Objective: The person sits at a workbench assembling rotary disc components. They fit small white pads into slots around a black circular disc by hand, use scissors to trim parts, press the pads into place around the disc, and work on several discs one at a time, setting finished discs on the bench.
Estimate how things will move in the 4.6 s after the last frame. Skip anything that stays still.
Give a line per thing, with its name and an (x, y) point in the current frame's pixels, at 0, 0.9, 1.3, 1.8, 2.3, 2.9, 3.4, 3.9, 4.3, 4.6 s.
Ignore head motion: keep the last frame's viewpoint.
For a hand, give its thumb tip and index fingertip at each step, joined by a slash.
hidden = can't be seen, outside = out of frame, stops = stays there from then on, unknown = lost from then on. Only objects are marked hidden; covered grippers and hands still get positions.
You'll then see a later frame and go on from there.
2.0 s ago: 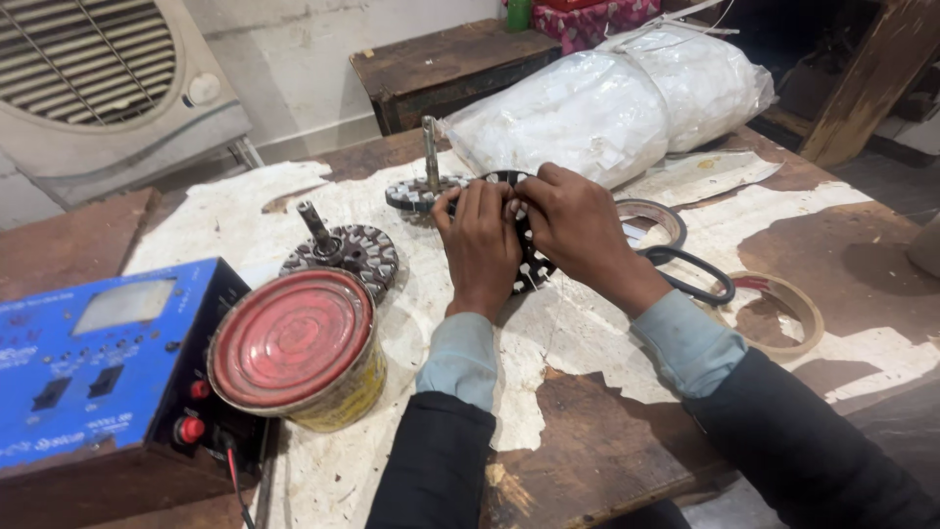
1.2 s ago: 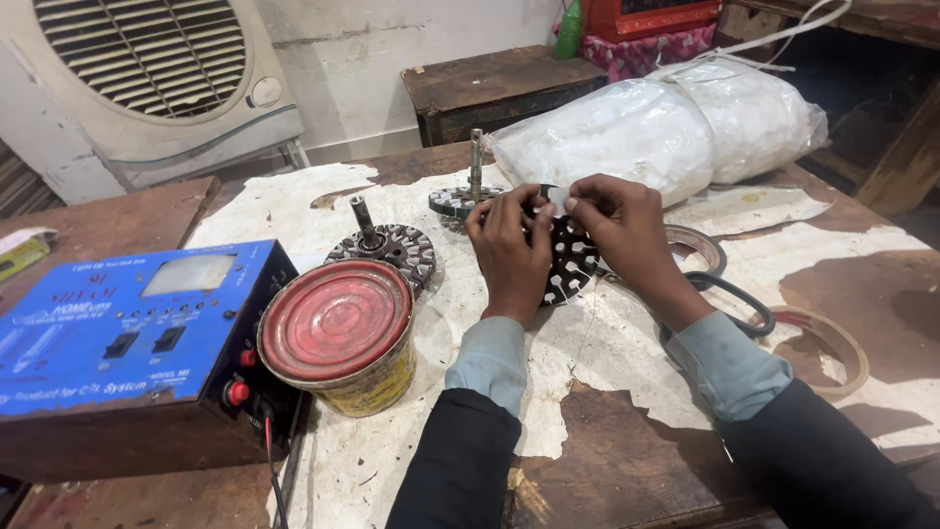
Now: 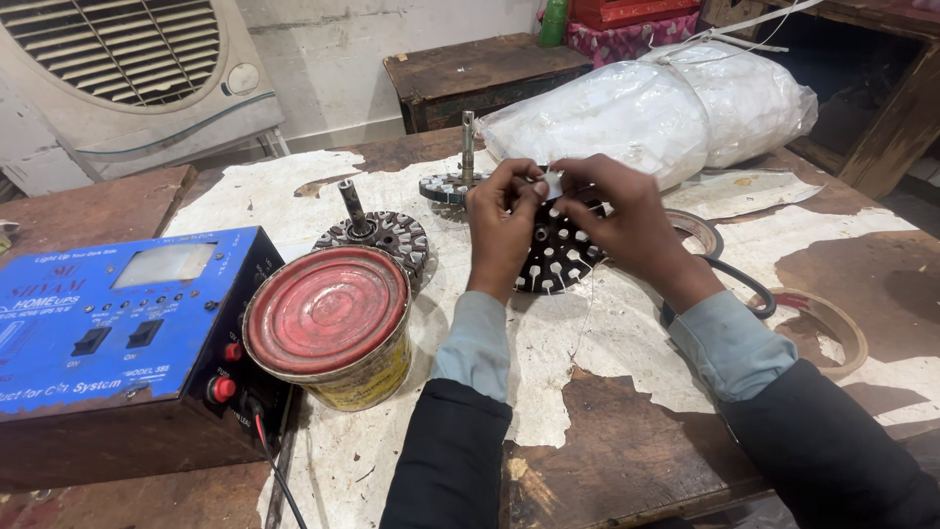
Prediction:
left hand: (545, 182)/(547, 173) (546, 197)/(546, 192) (554, 194)/(555, 179) (548, 193)/(549, 187) (544, 188)/(546, 183) (544, 186)/(546, 182) (543, 188)/(543, 184) (549, 189)/(548, 183) (526, 178)/(518, 171) (542, 184)/(524, 179)
right hand: (561, 203)/(557, 160) (558, 210)/(560, 199) (563, 194)/(563, 186) (558, 203)/(557, 189) (554, 210)/(554, 184) (557, 202)/(557, 182) (558, 196)/(555, 188) (564, 191)/(564, 188) (567, 191)/(568, 192) (569, 193)/(570, 196)

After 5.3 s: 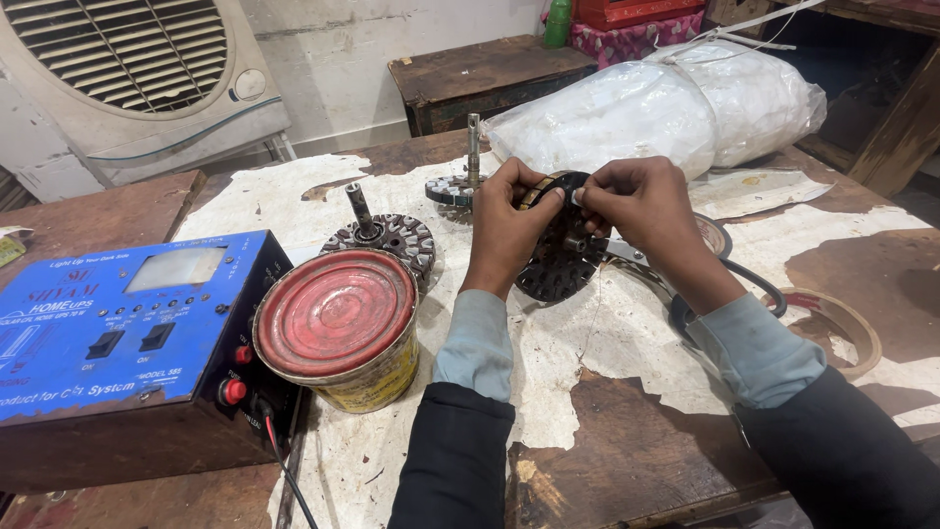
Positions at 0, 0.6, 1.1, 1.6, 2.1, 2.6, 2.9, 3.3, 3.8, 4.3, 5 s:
small white pad: (577, 195) (580, 196) (574, 196) (567, 197) (561, 197) (566, 198) (565, 197) (554, 198) stops
left hand: (561, 190)/(547, 190) (564, 192)/(550, 191) (561, 188)/(542, 182) (565, 197)/(543, 171) (571, 213)/(539, 176) (571, 211)/(548, 173) (575, 205)/(547, 172) (534, 161)/(555, 188) (528, 175)/(548, 184) (532, 172)/(550, 190) (531, 174)/(550, 181)
right hand: (583, 194)/(582, 199) (585, 191)/(584, 197) (579, 195)/(592, 186) (577, 199)/(560, 175) (569, 197)/(559, 182) (571, 198)/(566, 184) (573, 201)/(565, 181) (565, 206)/(568, 166) (561, 210)/(563, 193) stops

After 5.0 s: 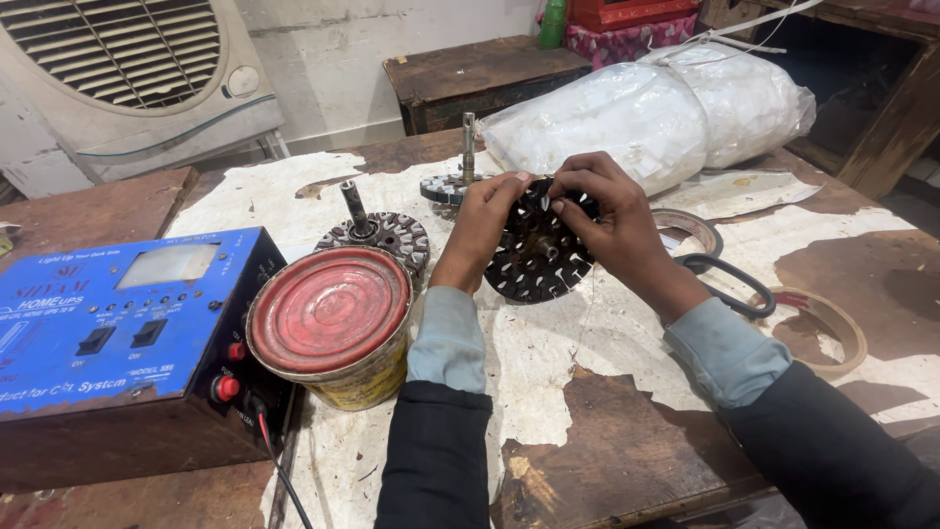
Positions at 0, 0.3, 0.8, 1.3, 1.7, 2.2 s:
right hand: (556, 208)/(555, 192) (555, 207)/(554, 191) (555, 210)/(553, 195) (558, 210)/(558, 195) (546, 224)/(566, 183) (539, 230)/(556, 198)

